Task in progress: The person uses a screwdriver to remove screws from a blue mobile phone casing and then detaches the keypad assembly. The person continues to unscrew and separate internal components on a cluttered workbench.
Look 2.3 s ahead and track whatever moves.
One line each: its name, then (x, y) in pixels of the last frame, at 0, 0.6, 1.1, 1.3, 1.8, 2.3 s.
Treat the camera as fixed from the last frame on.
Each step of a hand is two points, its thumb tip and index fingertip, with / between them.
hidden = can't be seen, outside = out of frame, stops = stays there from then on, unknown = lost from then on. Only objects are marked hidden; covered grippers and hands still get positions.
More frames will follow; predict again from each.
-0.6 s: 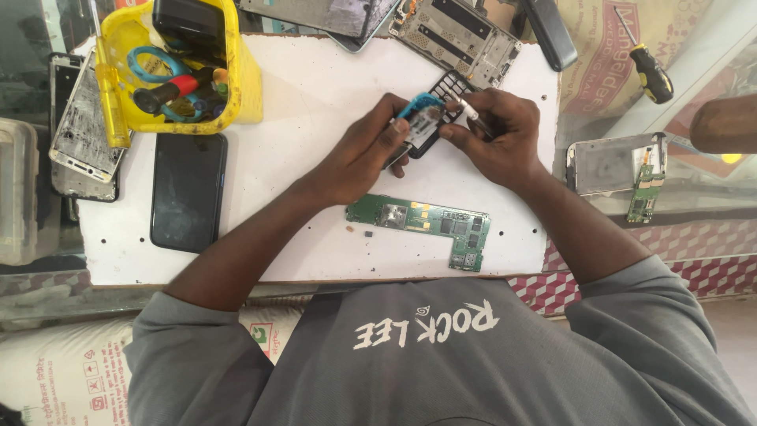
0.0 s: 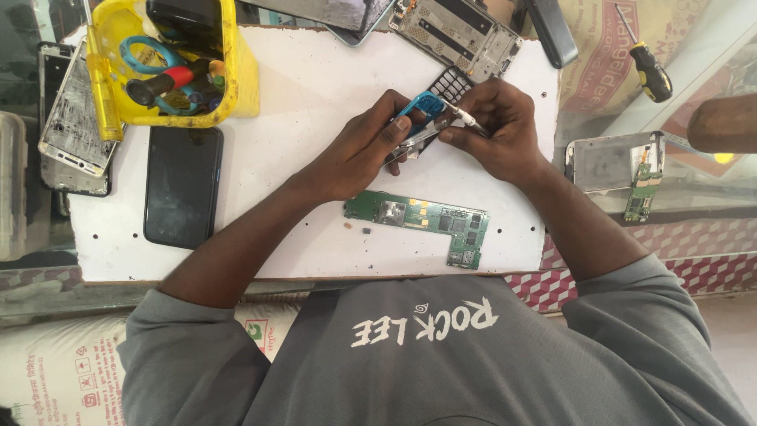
blue phone casing: (414, 115) (402, 125) (400, 129) (402, 133) (406, 127) (401, 112)
dark phone circuit board with screen: (419, 138) (430, 140) (433, 131) (438, 133) (442, 130) (434, 124)
left hand: (405, 115)/(420, 124) (418, 150)/(414, 105) (424, 161)/(402, 107) (426, 174)/(404, 115) (431, 183)/(416, 81) (429, 166)/(403, 67)
right hand: (446, 134)/(456, 111) (453, 136)/(456, 104) (456, 146)/(461, 78) (441, 155)/(449, 92) (449, 147)/(458, 112) (454, 133)/(459, 100)

